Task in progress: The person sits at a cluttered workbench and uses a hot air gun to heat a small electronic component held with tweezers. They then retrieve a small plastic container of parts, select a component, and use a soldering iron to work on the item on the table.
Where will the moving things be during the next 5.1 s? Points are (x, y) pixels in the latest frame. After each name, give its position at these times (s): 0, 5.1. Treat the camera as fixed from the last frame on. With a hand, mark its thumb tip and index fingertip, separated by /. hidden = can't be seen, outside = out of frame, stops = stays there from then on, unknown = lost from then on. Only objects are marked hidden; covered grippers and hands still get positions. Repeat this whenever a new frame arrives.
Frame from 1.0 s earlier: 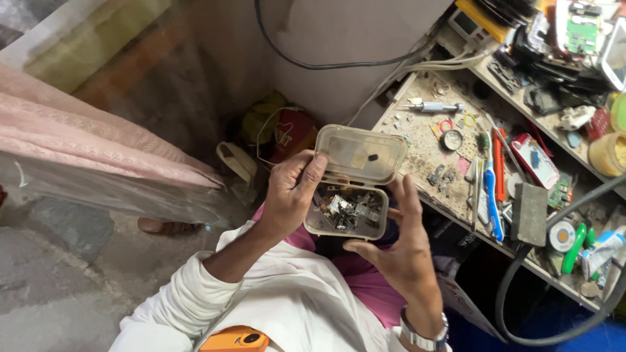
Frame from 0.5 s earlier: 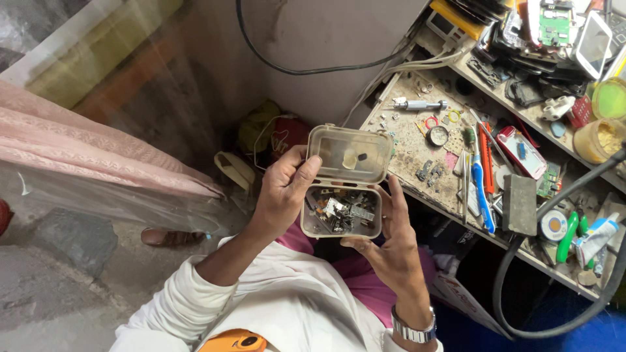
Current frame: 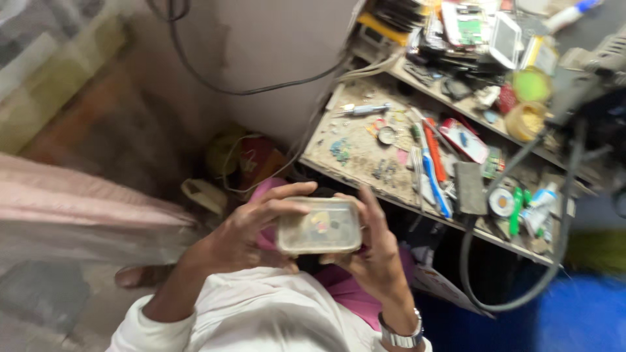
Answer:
right hand: (322, 258)/(362, 189) (410, 284)/(416, 272)

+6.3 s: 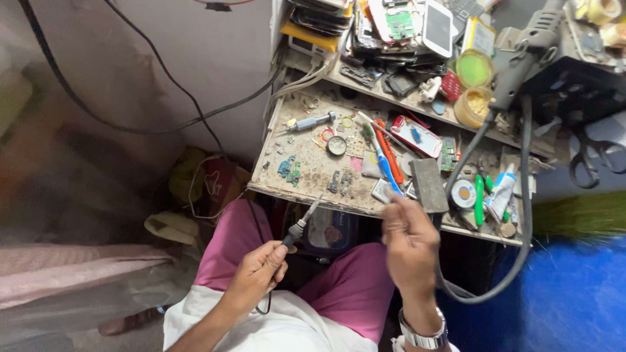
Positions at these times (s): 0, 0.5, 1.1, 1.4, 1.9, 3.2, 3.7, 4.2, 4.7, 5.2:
blue-handled soldering iron: (291, 237) (289, 242) (290, 239) (289, 239) (286, 242) (292, 249) (307, 245) (399, 237) (412, 222) (411, 178)
silver metal tweezers: (393, 198) (331, 201) (332, 202) (341, 193) (327, 203) (398, 157) (402, 164) stops
left hand: (282, 248)/(295, 255) (275, 242)/(292, 256) (283, 251)/(288, 251) (286, 252)/(286, 248) (289, 253)/(279, 243) (283, 262)/(297, 249) (312, 261)/(286, 204) (337, 226)/(337, 205) (340, 212)/(339, 192) (333, 208)/(330, 194)
right hand: (387, 205)/(386, 193) (343, 205)/(338, 195) (347, 203)/(341, 196) (348, 205)/(341, 197) (345, 205)/(340, 197) (400, 167)/(403, 153) (317, 260)/(316, 244) (399, 242)/(406, 222) (397, 215)/(408, 198) (399, 177)/(402, 173)

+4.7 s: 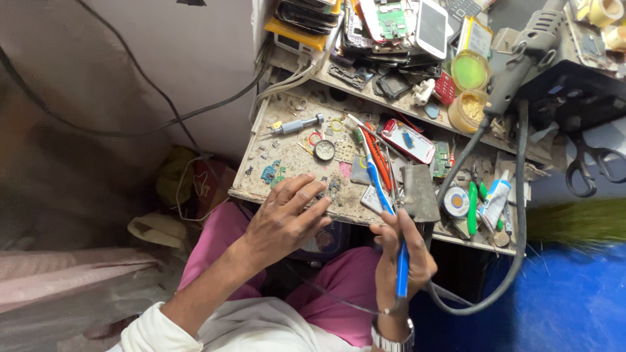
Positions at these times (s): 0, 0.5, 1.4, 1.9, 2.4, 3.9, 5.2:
blue-handled soldering iron: (402, 235) (402, 187) (426, 207) (392, 176) (373, 166) (374, 240) (364, 250)
silver metal tweezers: (393, 173) (393, 173) (396, 193) (361, 173) (346, 165) (350, 218) (346, 223)
left hand: (328, 223)/(327, 201) (320, 218)/(317, 204) (315, 208)/(314, 195) (329, 170)/(323, 132) (328, 166)/(321, 121) (325, 209)/(329, 195) (330, 224)/(336, 208)
right hand: (387, 226)/(399, 209) (390, 186)/(393, 181) (397, 197)/(414, 193) (364, 182)/(374, 177) (349, 170)/(356, 165) (356, 239)/(357, 237) (347, 256)/(341, 247)

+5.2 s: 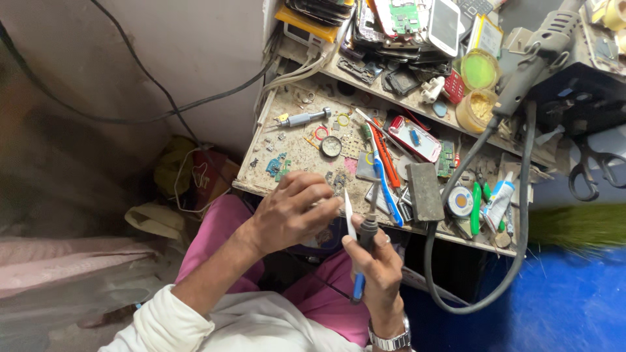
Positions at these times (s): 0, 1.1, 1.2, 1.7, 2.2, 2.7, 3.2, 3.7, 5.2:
blue-handled soldering iron: (366, 242) (381, 237) (379, 236) (375, 234) (376, 233) (376, 234) (377, 233) (377, 232) (390, 233)
silver metal tweezers: (349, 215) (304, 210) (306, 211) (305, 210) (305, 212) (305, 213) (305, 212) (305, 211) (297, 206)
left hand: (334, 216)/(341, 200) (327, 206)/(328, 194) (328, 205)/(329, 194) (324, 206)/(329, 194) (323, 208)/(327, 194) (323, 207)/(328, 195) (323, 207)/(328, 195) (322, 207)/(327, 195) (325, 201)/(322, 193)
right hand: (348, 249)/(344, 239) (377, 238)/(383, 221) (376, 238)/(381, 221) (369, 233)/(375, 218) (371, 234)/(376, 218) (372, 234)/(377, 217) (373, 234)/(378, 217) (372, 232)/(378, 216) (385, 234)/(395, 219)

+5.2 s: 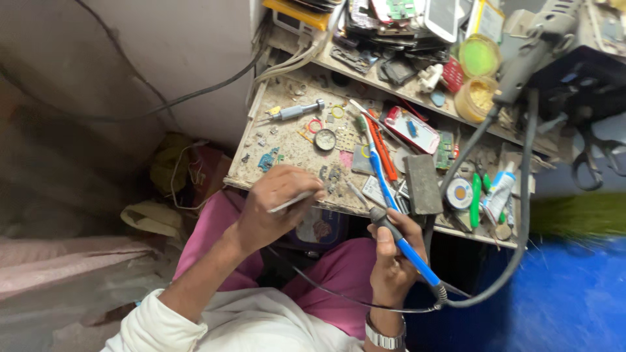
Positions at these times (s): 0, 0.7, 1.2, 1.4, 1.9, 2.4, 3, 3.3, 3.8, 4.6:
blue-handled soldering iron: (387, 227) (420, 238) (414, 237) outside (364, 277) (355, 214) (315, 208) (290, 219) (243, 228) (238, 236)
silver metal tweezers: (291, 201) (352, 150) (351, 161) stops
left hand: (320, 196)/(316, 188) (335, 172)/(338, 164) (371, 305)/(366, 276) (319, 318)/(316, 298) (268, 274)/(265, 272) (311, 271)/(319, 258) (299, 285)/(322, 291) (280, 253)/(301, 250) (267, 253)/(272, 233) (268, 258)/(270, 239)
right hand: (383, 228)/(392, 213) (405, 240)/(428, 227) (375, 261)/(401, 238) (359, 348)/(386, 338) outside (353, 221)/(352, 203) (319, 226)/(322, 203) (296, 240)/(296, 221) (294, 276)/(304, 259) (285, 271)/(295, 264)

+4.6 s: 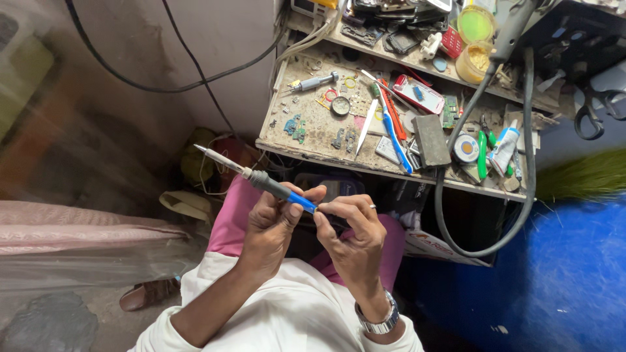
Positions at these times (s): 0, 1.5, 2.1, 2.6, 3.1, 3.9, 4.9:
blue-handled soldering iron: (274, 187) (271, 189) (270, 188) (353, 207) (408, 197) (381, 141) (427, 162)
left hand: (299, 207)/(300, 191) (296, 208)/(298, 192) (298, 207)/(299, 191) (340, 234)/(348, 210) (355, 213)/(347, 192) (327, 135)/(324, 125) (326, 139)/(325, 129)
right hand: (316, 214)/(324, 205) (314, 217)/(323, 206) (316, 222)/(329, 203) (345, 228)/(353, 216) (401, 197)/(413, 192) (376, 136)/(380, 131) (446, 155)/(424, 151)

